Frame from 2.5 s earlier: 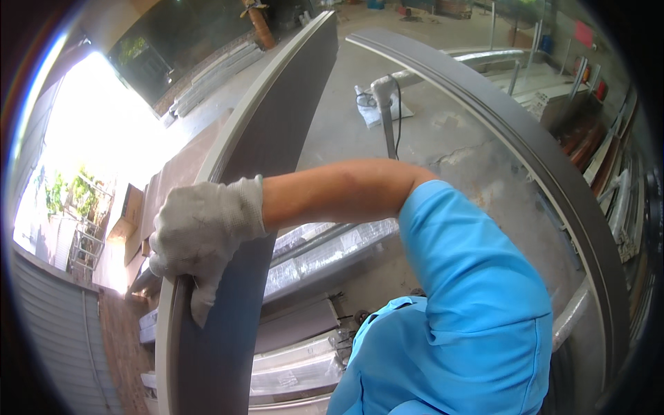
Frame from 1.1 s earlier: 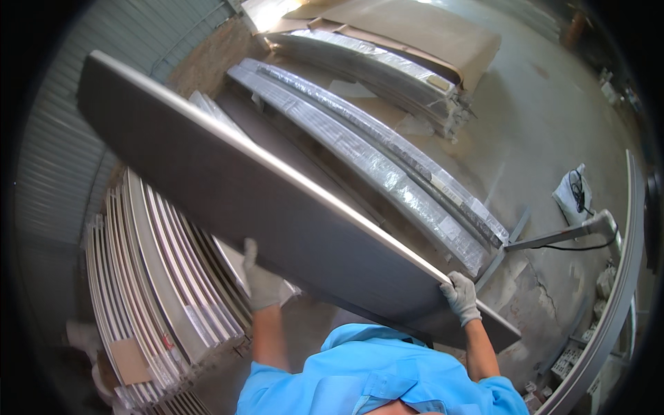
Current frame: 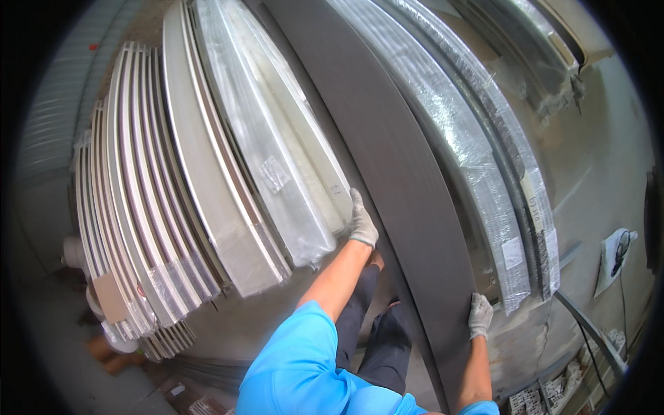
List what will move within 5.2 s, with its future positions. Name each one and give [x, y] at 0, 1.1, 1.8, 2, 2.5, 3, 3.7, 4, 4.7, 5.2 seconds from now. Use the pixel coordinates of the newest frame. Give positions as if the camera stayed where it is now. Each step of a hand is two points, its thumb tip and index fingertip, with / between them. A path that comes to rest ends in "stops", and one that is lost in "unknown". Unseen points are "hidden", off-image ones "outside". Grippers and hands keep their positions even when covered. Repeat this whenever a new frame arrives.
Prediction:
long dark grey-brown panel: [399, 176] [401, 167] [398, 174] [395, 169] [422, 193] [441, 239] [416, 192] [410, 166] [410, 139] [402, 136]
left hand: [353, 187]/[372, 192] [354, 150]/[350, 168] [400, 256]/[402, 268] [399, 250]/[405, 262] [378, 235]/[377, 249] [389, 250]/[382, 261] [379, 218]/[368, 229] [369, 194]/[357, 201] [364, 158]/[351, 161] [372, 182]/[360, 181]
right hand: [475, 293]/[475, 304] [447, 218]/[452, 226] [448, 209]/[452, 219] [444, 203]/[450, 211] [450, 234]/[459, 237] [469, 359]/[466, 367] [464, 338]/[457, 343] [448, 304]/[442, 307] [410, 205]/[415, 219] [401, 201]/[406, 206]

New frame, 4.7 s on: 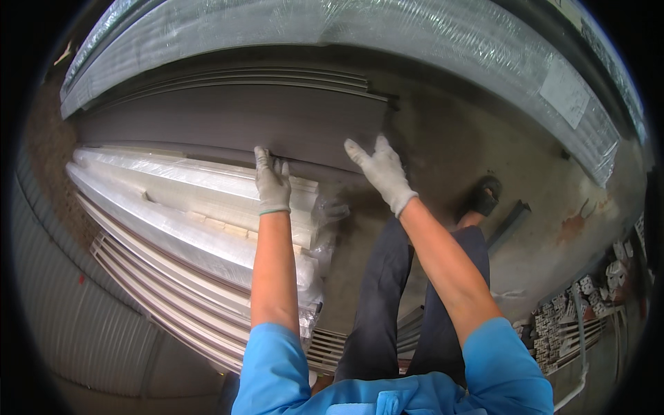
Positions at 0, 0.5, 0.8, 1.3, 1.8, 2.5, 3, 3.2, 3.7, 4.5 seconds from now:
long dark grey-brown panel: [213, 116] [197, 128] stops
left hand: [254, 148]/[262, 150] [279, 169]/[286, 163] [361, 238]/[364, 224] outside [600, 370]/[607, 353] unknown
right hand: [346, 144]/[385, 136] [331, 151]/[358, 132] [484, 275]/[484, 266] [446, 401]/[441, 391] [498, 351]/[500, 339] [511, 346]/[512, 333] outside/[499, 409] [494, 413]/[500, 405] outside unknown

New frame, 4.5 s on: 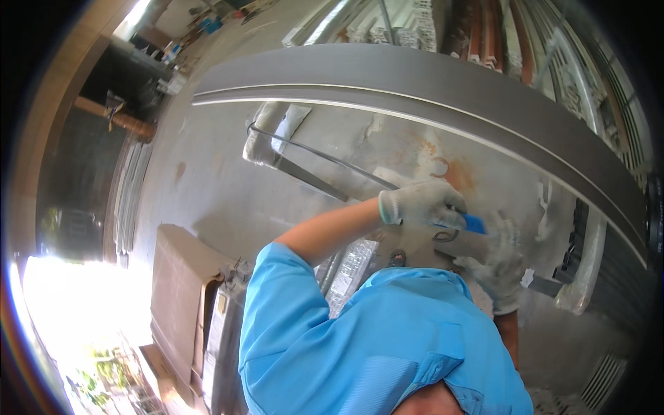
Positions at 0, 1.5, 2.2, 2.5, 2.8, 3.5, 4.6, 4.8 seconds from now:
long grey-brown grooved panel: [446, 95] [491, 119] [510, 162] [474, 136] stops
long black rubber seal strip: [358, 171] [554, 242] [599, 233] [611, 216] [536, 177] [591, 235] hidden hidden
blue utility knife: [467, 223] [574, 308] [600, 255] [613, 243] [622, 250] hidden hidden hidden
left hand: [460, 226]/[460, 218] [528, 94]/[521, 81] [539, 110]/[514, 100] [590, 216]/[597, 206] [574, 218]/[569, 213] unknown
right hand: [478, 240]/[493, 224] [572, 319]/[577, 315] [599, 269]/[604, 257] [618, 252]/[621, 244] [620, 256]/[624, 251] unknown

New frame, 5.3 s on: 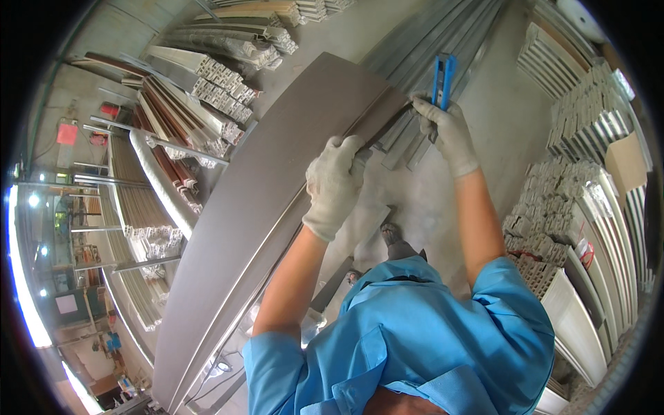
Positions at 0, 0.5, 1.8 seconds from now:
long black rubber seal strip: [272, 275] [282, 258] [324, 190]
blue utility knife: [443, 83] [412, 66] [423, 63]
left hand: [360, 155]/[359, 148] [361, 130]/[358, 126] [383, 97]/[380, 88]
right hand: [417, 99]/[411, 99] [397, 80]/[400, 86] [405, 70]/[403, 82]

